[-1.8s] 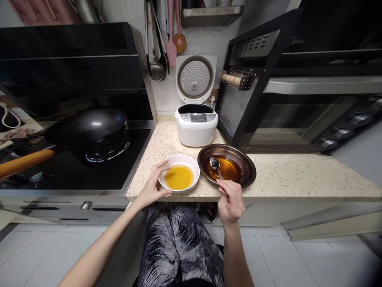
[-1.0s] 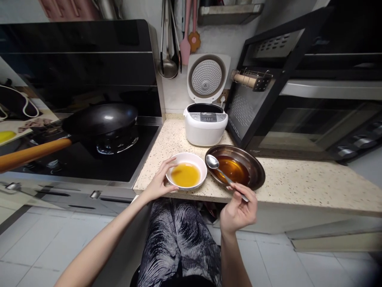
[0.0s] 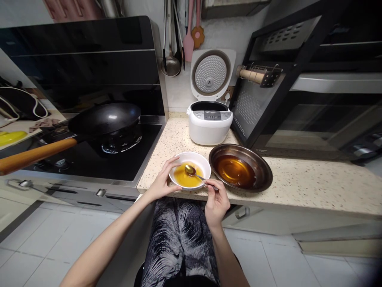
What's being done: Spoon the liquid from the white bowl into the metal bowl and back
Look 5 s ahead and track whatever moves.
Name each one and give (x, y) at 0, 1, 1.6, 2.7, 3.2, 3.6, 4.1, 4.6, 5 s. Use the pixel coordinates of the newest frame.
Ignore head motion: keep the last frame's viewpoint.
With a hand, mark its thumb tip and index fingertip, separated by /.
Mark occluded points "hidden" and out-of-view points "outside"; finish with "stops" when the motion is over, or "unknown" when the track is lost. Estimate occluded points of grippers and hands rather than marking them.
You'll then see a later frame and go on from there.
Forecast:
metal spoon: (199, 177) (217, 176) (231, 175) (227, 172) (209, 178) (197, 178) (195, 178) (196, 178) (202, 177)
right hand: (210, 185)/(205, 183) (232, 190)/(229, 187) (240, 188)/(238, 184) (227, 190)/(222, 184) (221, 193)/(216, 189) (204, 189)/(199, 184) (205, 188)/(200, 187) (208, 188)/(204, 190) (216, 188)/(211, 189)

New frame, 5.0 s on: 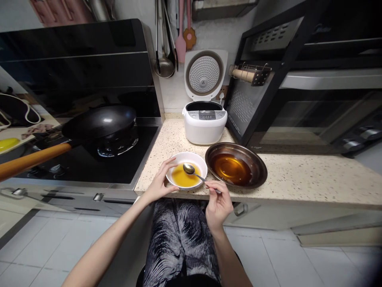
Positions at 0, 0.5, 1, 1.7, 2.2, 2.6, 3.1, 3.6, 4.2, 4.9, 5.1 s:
metal spoon: (199, 176) (223, 171) (224, 172) (225, 171) (215, 176) (194, 178) (189, 178) (194, 171) (226, 165) (226, 169) (230, 169)
right hand: (212, 187)/(208, 187) (236, 185)/(232, 184) (231, 186)/(227, 184) (228, 187)/(220, 186) (232, 195)/(228, 194) (206, 188)/(200, 189) (207, 185)/(202, 187) (214, 181)/(210, 184) (248, 178)/(244, 179) (229, 193)/(220, 192) (235, 187)/(229, 183)

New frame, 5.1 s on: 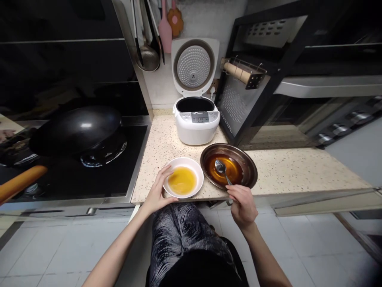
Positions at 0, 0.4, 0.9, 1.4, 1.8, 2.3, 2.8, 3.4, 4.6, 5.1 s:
metal spoon: (226, 176) (198, 183) (193, 185) (191, 184) (194, 183) (212, 177) (225, 176) (219, 175) (194, 183) (192, 183)
right hand: (231, 194)/(225, 192) (213, 198)/(207, 197) (205, 195)/(200, 196) (207, 194)/(202, 196) (212, 191)/(208, 194) (232, 188)/(228, 190) (237, 189)/(233, 188) (221, 194)/(213, 192) (205, 193)/(200, 193) (208, 191)/(203, 193)

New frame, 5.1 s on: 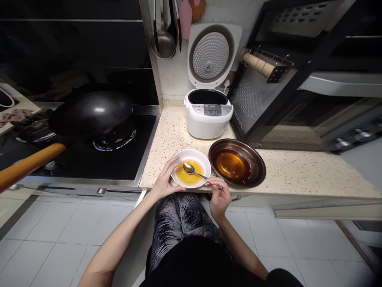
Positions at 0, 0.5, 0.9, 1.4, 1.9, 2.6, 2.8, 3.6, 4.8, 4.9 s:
metal spoon: (199, 175) (206, 174) (222, 169) (231, 169) (226, 168) (208, 176) (203, 177) (197, 176) (232, 169) (231, 168)
right hand: (215, 183)/(210, 185) (224, 184)/(219, 186) (242, 183)/(238, 183) (241, 184)/(237, 182) (226, 187)/(220, 184) (219, 192)/(215, 189) (213, 191)/(208, 188) (213, 184)/(207, 186) (246, 184)/(242, 182) (242, 185)/(238, 183)

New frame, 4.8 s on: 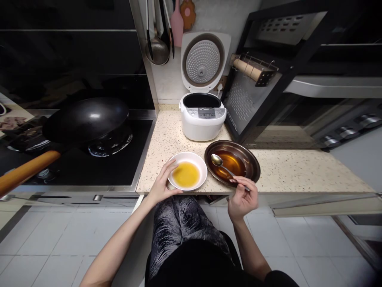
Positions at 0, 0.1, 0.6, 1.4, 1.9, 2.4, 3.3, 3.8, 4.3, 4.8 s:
metal spoon: (227, 170) (226, 169) (221, 169) (220, 173) (198, 178) (195, 177) (208, 173) (223, 170) (222, 170) (218, 169)
right hand: (241, 184)/(237, 182) (237, 185)/(233, 183) (221, 189)/(216, 185) (230, 191)/(226, 188) (207, 189)/(202, 188) (209, 185)/(203, 186) (225, 185)/(222, 185) (241, 183)/(237, 181) (230, 187)/(225, 183) (219, 189)/(212, 185)

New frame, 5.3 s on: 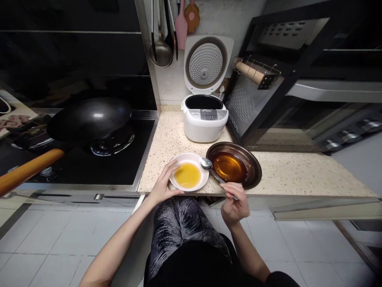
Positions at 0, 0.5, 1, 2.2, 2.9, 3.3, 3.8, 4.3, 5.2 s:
metal spoon: (216, 175) (199, 178) (196, 178) (229, 170) (222, 169) (224, 171) (201, 178) (198, 178) (210, 173)
right hand: (228, 193)/(223, 190) (208, 189)/(203, 187) (211, 187)/(206, 188) (242, 184)/(237, 182) (222, 188)/(216, 184) (235, 190)/(232, 185) (211, 191)/(205, 189) (210, 186)/(204, 187) (228, 186)/(224, 186)

